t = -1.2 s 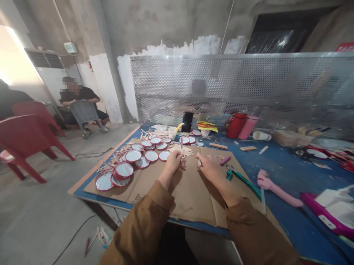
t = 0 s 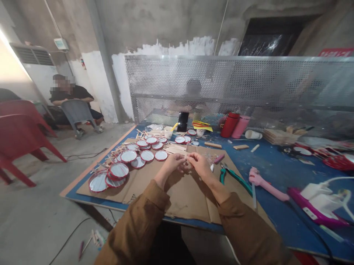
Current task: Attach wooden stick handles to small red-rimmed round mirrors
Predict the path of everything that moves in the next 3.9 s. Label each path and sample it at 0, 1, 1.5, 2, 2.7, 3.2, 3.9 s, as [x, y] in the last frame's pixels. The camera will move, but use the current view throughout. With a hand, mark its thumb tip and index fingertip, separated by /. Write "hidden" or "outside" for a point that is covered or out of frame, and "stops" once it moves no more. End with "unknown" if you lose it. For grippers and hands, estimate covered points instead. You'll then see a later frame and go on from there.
right hand: [188, 157]/[187, 159] [187, 158]/[187, 158] [188, 157]/[189, 159] [186, 157]/[189, 162] [193, 157]/[194, 163] [187, 163]/[187, 166] [187, 164]/[185, 166]

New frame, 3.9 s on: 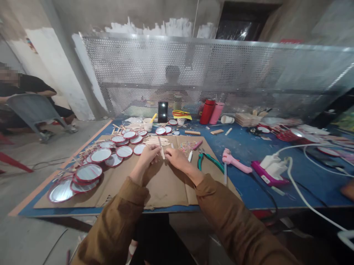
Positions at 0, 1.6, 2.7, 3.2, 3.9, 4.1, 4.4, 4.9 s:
right hand: [166, 155]/[165, 157] [163, 159]/[164, 162] [176, 141]/[176, 142] [200, 142]/[202, 145] [187, 148]/[188, 149] [169, 152]/[170, 155] [159, 152]/[159, 155] [160, 157]/[160, 159]

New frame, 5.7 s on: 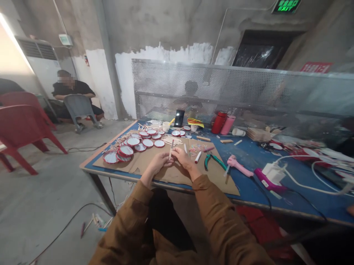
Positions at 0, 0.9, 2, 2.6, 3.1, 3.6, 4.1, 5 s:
right hand: [172, 152]/[172, 154] [170, 151]/[169, 150] [186, 147]/[186, 148] [187, 151]/[188, 149] [185, 151]/[184, 151] [186, 167]/[186, 165] [188, 172]/[187, 170] [200, 154]/[198, 157]

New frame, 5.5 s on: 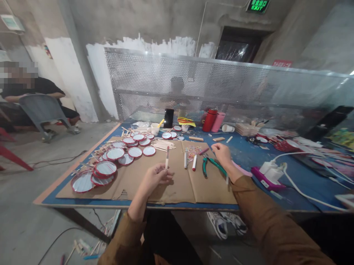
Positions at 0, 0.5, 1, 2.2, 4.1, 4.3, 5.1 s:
pink hot glue gun: [240, 169] [240, 169] [240, 169] [241, 159] [175, 178] stops
right hand: [213, 146]/[211, 148] [209, 153]/[207, 155] [214, 153]/[213, 155] [238, 163]/[242, 163] [173, 182]/[174, 177] stops

